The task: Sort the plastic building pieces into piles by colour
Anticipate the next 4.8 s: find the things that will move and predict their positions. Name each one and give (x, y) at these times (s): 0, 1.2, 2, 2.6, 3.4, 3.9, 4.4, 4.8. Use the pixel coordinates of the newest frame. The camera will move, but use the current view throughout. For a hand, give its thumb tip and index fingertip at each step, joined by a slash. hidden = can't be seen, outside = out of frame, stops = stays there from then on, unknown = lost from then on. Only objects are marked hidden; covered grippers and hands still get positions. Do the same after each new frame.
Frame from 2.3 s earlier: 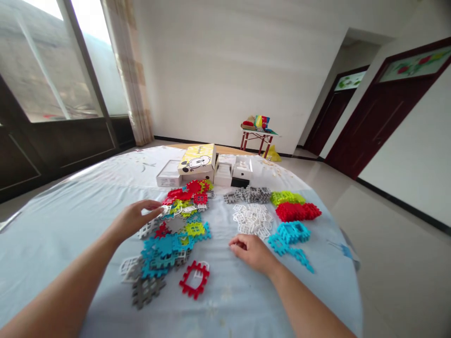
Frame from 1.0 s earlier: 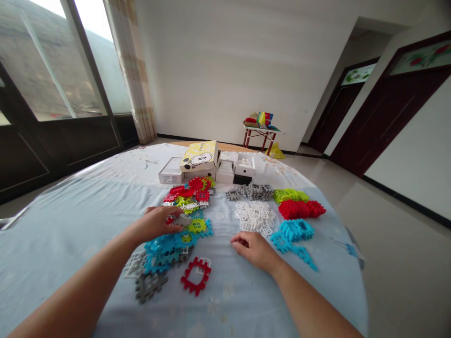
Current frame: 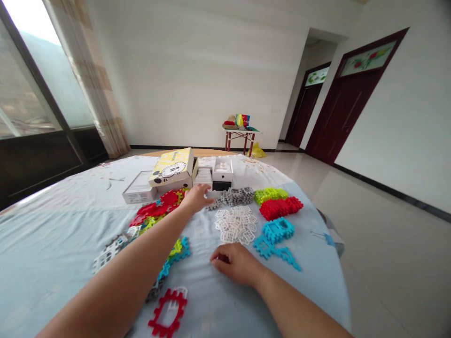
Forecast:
red square frame piece: (168, 314) (168, 314) (168, 314) (168, 314) (168, 314) (168, 314) (168, 314) (170, 301)
small red building piece: (176, 213) (176, 213) (178, 216) (192, 244) (256, 203) (275, 202) hidden hidden
left hand: (214, 202)/(210, 190) (135, 231)/(135, 226) (104, 224)/(122, 229) (106, 224)/(121, 230) unknown
right hand: (216, 264)/(212, 265) (214, 265)/(212, 265) (180, 220)/(178, 214) (195, 239)/(193, 227) (252, 210)/(255, 197) (272, 200)/(275, 192) (199, 257)/(197, 246) outside/(168, 282)

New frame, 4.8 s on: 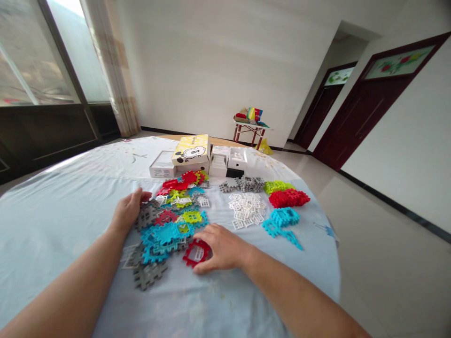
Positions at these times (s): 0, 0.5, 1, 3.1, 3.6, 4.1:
red square frame piece: (197, 253) (210, 220) (206, 234) (297, 194) (295, 195) (290, 195)
right hand: (195, 276)/(193, 240) (212, 229)/(208, 214) (215, 220)/(214, 212) (301, 189)/(298, 187) (300, 193)/(294, 191) (295, 193)/(288, 189)

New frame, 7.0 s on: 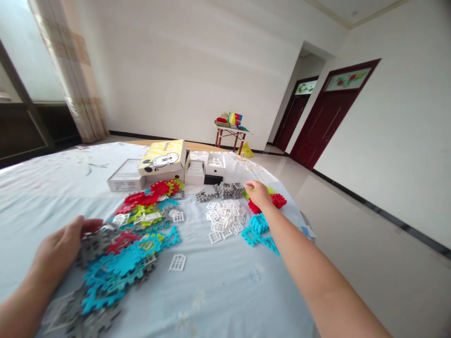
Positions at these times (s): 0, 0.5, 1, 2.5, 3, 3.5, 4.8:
white arched window piece: (178, 262) (178, 262) (178, 262) (201, 221) hidden hidden hidden
right hand: (247, 188)/(245, 184) (189, 223)/(185, 218) (191, 212)/(186, 211) (203, 224)/(197, 224) (197, 231)/(192, 229) (193, 237)/(190, 235) (194, 238)/(190, 237)

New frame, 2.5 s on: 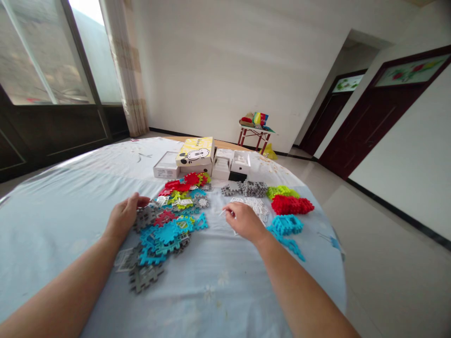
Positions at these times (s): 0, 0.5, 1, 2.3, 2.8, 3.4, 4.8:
grey building piece: (202, 202) (202, 202) (202, 202) (207, 204) (233, 189) (228, 191) (228, 191)
white window piece: (203, 202) (203, 202) (203, 202) (207, 204) (208, 218) (208, 218) hidden
left hand: (140, 196)/(148, 202) (154, 196)/(155, 198) (201, 204)/(204, 193) (207, 216)/(209, 197) (237, 188)/(234, 177) (232, 186)/(225, 171) (148, 194)/(148, 195)
right hand: (229, 214)/(223, 213) (222, 219)/(218, 217) (219, 224)/(216, 222) (219, 225)/(216, 224) (217, 223)/(216, 223) (217, 223)/(215, 224) (215, 216)/(209, 211)

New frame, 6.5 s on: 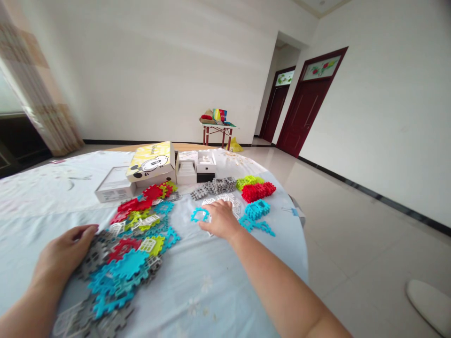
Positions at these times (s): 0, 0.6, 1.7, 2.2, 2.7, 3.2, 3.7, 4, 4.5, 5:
lime green building piece: (156, 245) (156, 245) (156, 253) (174, 241) (179, 236) (236, 180) (249, 179) hidden hidden hidden
blue square frame piece: (200, 216) (243, 222) hidden hidden hidden hidden hidden hidden hidden hidden
blue triangular piece: (171, 238) (171, 238) (171, 238) (171, 238) (171, 238) (171, 238) (171, 238) (171, 238) (169, 242) (184, 233)
right hand: (199, 226)/(202, 211) (240, 225)/(238, 217) (162, 261)/(155, 258) (179, 234)/(177, 224) (176, 248)/(175, 229) (232, 185)/(237, 173) (248, 175)/(252, 169) (226, 186)/(224, 181) (174, 246)/(170, 240) (188, 241)/(187, 236)

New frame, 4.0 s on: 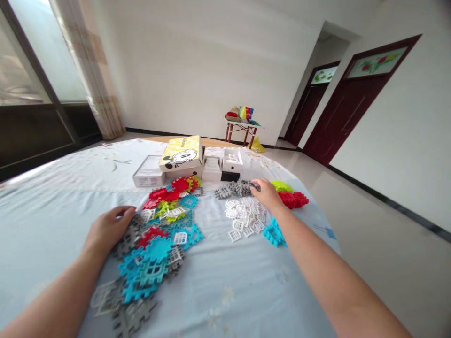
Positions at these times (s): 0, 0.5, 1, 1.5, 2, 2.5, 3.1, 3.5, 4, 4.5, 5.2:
blue triangular piece: (195, 235) (193, 237) (208, 231) (289, 236) hidden hidden hidden hidden hidden hidden hidden
white window piece: (180, 238) (180, 238) (180, 238) (180, 238) (180, 238) (180, 238) (180, 238) (182, 238) (196, 212) (191, 199) hidden
white lattice piece: hidden hidden hidden hidden (176, 216) (176, 216) (176, 216) (176, 216) hidden hidden (172, 193)
left hand: (134, 210)/(133, 212) (133, 210)/(133, 211) (134, 209)/(132, 210) (134, 210)/(133, 210) (133, 212)/(132, 211) (172, 229)/(165, 230) (173, 253)/(164, 248) (188, 242)/(183, 237) (197, 213)/(188, 222) (197, 205)/(194, 201) (181, 205)/(179, 210)
right hand: (252, 189)/(250, 183) (197, 243)/(193, 235) (212, 240)/(211, 236) (285, 233)/(285, 233) (257, 225)/(255, 220) (226, 248)/(223, 249) (226, 252)/(222, 252) stops

